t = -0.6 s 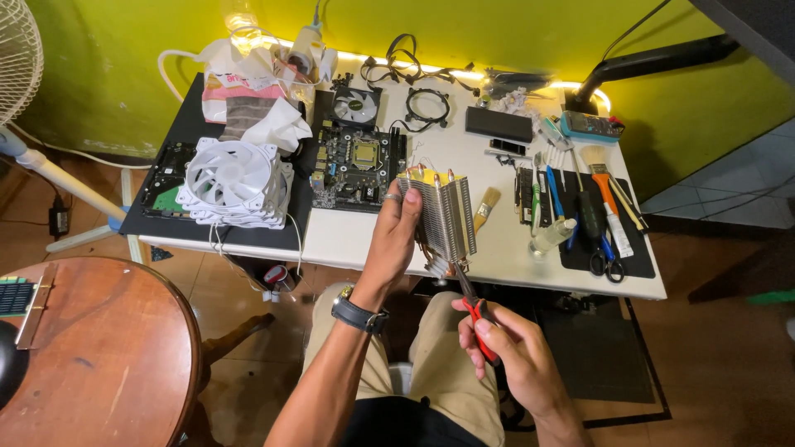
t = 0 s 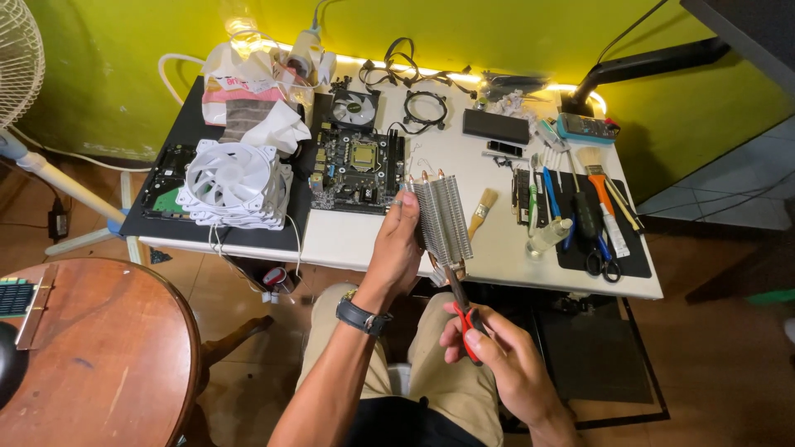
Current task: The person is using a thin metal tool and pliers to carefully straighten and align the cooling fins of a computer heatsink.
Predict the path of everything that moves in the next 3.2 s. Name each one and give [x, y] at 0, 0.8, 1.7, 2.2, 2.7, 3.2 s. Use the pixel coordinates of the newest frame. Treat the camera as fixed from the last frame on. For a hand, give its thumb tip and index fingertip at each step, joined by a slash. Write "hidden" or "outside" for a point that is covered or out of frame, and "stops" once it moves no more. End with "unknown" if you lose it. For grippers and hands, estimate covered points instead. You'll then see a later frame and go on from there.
silver finned heatsink: [440, 223] [436, 223] [441, 204] [456, 231] [480, 242] [484, 241]
red-handled pliers: [467, 319] [600, 280] [610, 222] [616, 234] stops
left hand: [410, 197]/[413, 186] [405, 197]/[432, 186] [415, 190]/[434, 189] [444, 197]/[420, 205] [469, 252]/[453, 210] [480, 292]/[458, 202]
right hand: [472, 331]/[445, 314] [600, 287]/[586, 260] [602, 223]/[617, 217] [530, 233]/[524, 202] [492, 239]/[468, 233] [495, 224]/[463, 225]

